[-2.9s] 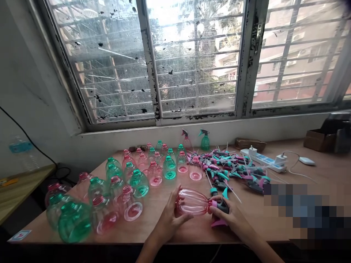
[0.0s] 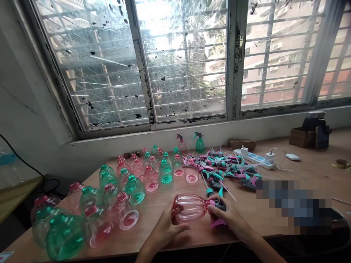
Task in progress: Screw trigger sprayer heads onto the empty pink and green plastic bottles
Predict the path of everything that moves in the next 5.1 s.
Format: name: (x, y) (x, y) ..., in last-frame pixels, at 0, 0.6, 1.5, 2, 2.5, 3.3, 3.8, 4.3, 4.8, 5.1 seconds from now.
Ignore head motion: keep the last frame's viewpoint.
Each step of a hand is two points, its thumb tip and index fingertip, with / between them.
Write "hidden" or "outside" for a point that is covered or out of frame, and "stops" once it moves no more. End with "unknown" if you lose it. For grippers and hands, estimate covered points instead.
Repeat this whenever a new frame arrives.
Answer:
left hand: (189, 229)/(179, 193) (182, 212)/(181, 195) (188, 221)/(174, 189) (189, 222)/(178, 190) (188, 222)/(179, 193) stops

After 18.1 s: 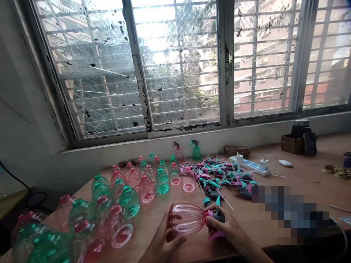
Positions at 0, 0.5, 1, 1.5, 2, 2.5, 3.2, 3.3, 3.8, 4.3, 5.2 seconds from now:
left hand: (182, 237)/(173, 204) (180, 231)/(172, 202) (183, 238)/(170, 201) (182, 234)/(171, 202) (182, 236)/(171, 202) (176, 229)/(171, 202) (179, 232)/(170, 202) (182, 237)/(174, 203) (185, 243)/(173, 204) (185, 241)/(174, 202) (183, 236)/(172, 201)

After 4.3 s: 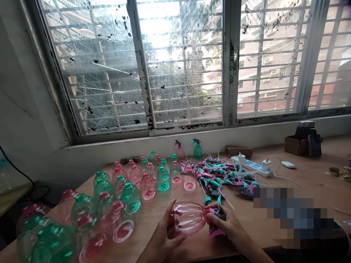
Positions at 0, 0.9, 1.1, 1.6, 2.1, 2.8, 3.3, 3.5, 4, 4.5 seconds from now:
left hand: (185, 238)/(175, 200) (183, 233)/(172, 199) (185, 237)/(174, 200) (185, 239)/(174, 199) (181, 228)/(174, 201) (180, 225)/(172, 200) (185, 235)/(173, 200) (183, 232)/(175, 202) (181, 226)/(172, 198) (185, 232)/(173, 198)

